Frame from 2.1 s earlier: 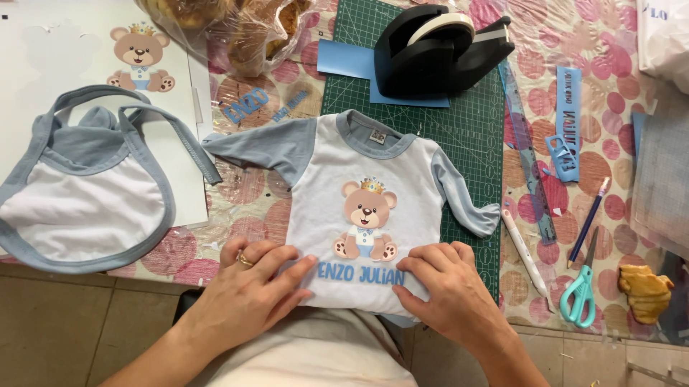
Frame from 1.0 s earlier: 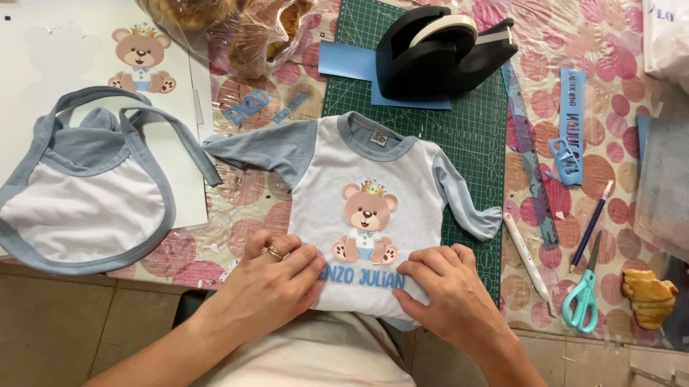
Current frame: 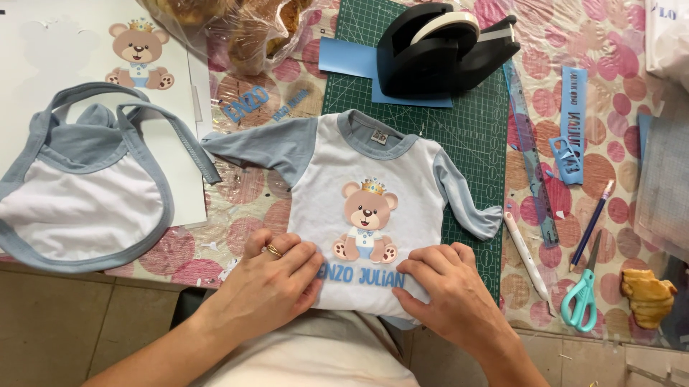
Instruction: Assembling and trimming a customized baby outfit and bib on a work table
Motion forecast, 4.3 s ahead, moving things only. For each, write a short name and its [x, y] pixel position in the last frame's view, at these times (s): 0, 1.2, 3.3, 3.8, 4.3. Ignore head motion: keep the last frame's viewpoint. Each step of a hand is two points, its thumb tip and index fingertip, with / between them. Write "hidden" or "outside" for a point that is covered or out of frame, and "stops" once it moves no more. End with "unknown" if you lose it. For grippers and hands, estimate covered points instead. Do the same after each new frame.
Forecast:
left hand: [319, 276]/[320, 257] [312, 307]/[318, 273] [301, 309]/[296, 278] [299, 310]/[294, 280] [318, 266]/[323, 241]
right hand: [395, 289]/[401, 271] [403, 323]/[415, 293] unknown

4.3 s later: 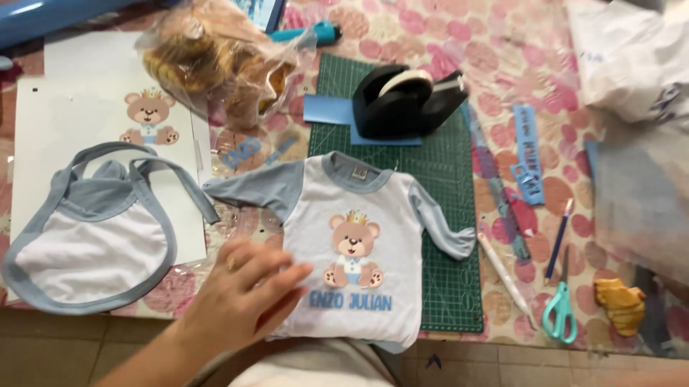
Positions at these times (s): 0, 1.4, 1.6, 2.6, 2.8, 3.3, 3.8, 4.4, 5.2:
left hand: [307, 287]/[310, 264] [382, 192]/[402, 166] [340, 293]/[355, 274] [320, 323]/[331, 305] [326, 320]/[341, 296] [330, 319]/[339, 296] [337, 294]/[351, 266] [416, 86]/[424, 76] [419, 171]/[432, 165]
right hand: [600, 122]/[595, 111] [488, 168]/[481, 162] [440, 256]/[438, 254] [351, 301]/[365, 293] [348, 300]/[363, 292] [353, 298]/[367, 292] [437, 231]/[444, 227] [458, 76]/[456, 69] [481, 159]/[480, 145]

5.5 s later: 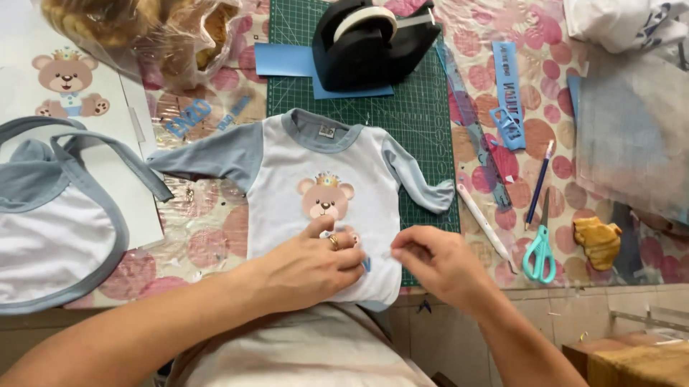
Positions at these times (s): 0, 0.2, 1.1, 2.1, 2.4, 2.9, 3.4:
left hand: [352, 269]/[358, 268] [351, 283]/[355, 279] [376, 253]/[391, 229] [390, 26]/[409, 6] [301, 172]/[330, 149] [253, 306]/[268, 297] [257, 288]/[255, 282]
right hand: [399, 252]/[393, 246] [377, 268]/[379, 268] [440, 99]/[437, 95] [458, 39]/[457, 40] [419, 155]/[410, 145] [283, 272]/[284, 263] [277, 269]/[293, 263]

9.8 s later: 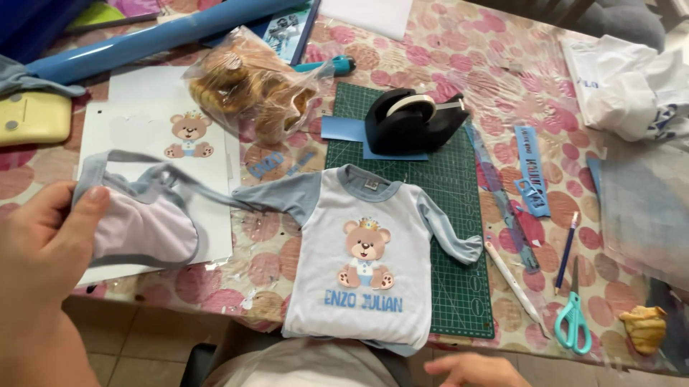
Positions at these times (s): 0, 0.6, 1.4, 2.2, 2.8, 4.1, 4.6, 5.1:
white baby bib with blue trim and ties: [140, 228] [335, 297] [372, 276] [376, 277] [382, 253] [372, 283] stops
left hand: [97, 189]/[102, 211] [325, 268]/[342, 246] [328, 263]/[332, 232] [318, 283]/[345, 283] [343, 250]/[337, 253] [342, 349]/[368, 293] [361, 317]/[370, 262] [265, 170]/[250, 157]
right hand: outside [387, 297]/[379, 257] [409, 286]/[420, 252] [382, 333]/[381, 316] [426, 257]/[424, 250] [368, 359]/[379, 281] [368, 329]/[386, 265] [397, 335]/[411, 277]

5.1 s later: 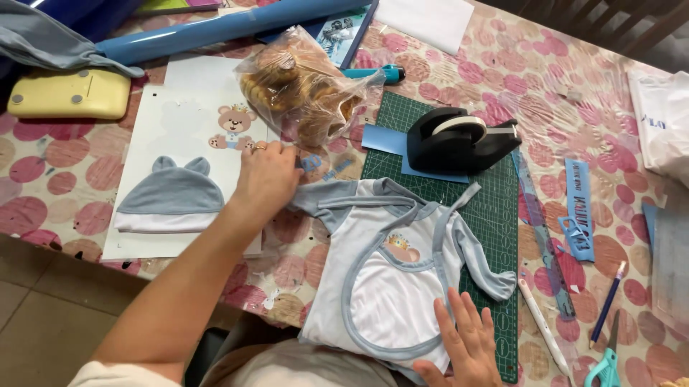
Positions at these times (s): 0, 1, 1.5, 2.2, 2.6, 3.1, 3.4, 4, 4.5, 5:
blue ENZO vinyl lettering: [308, 163] [375, 272] [416, 380] [407, 365] [417, 349] [398, 306] stops
left hand: [302, 172]/[289, 157] [367, 273]/[370, 269] [363, 282]/[378, 269] [360, 271]/[370, 261] [364, 265]/[374, 250] [364, 304]/[369, 300] [372, 322]/[379, 312] [363, 319]/[376, 299] [346, 313]/[358, 303] [356, 359]/[370, 330]
right hand: [416, 364]/[438, 305] [443, 337]/[456, 306] [445, 369]/[433, 371] [437, 364]/[430, 365] [449, 352]/[442, 347] [417, 314]/[415, 303] [413, 310]/[414, 301] [420, 314]/[420, 300] [419, 344]/[419, 327] [395, 318]/[397, 299]

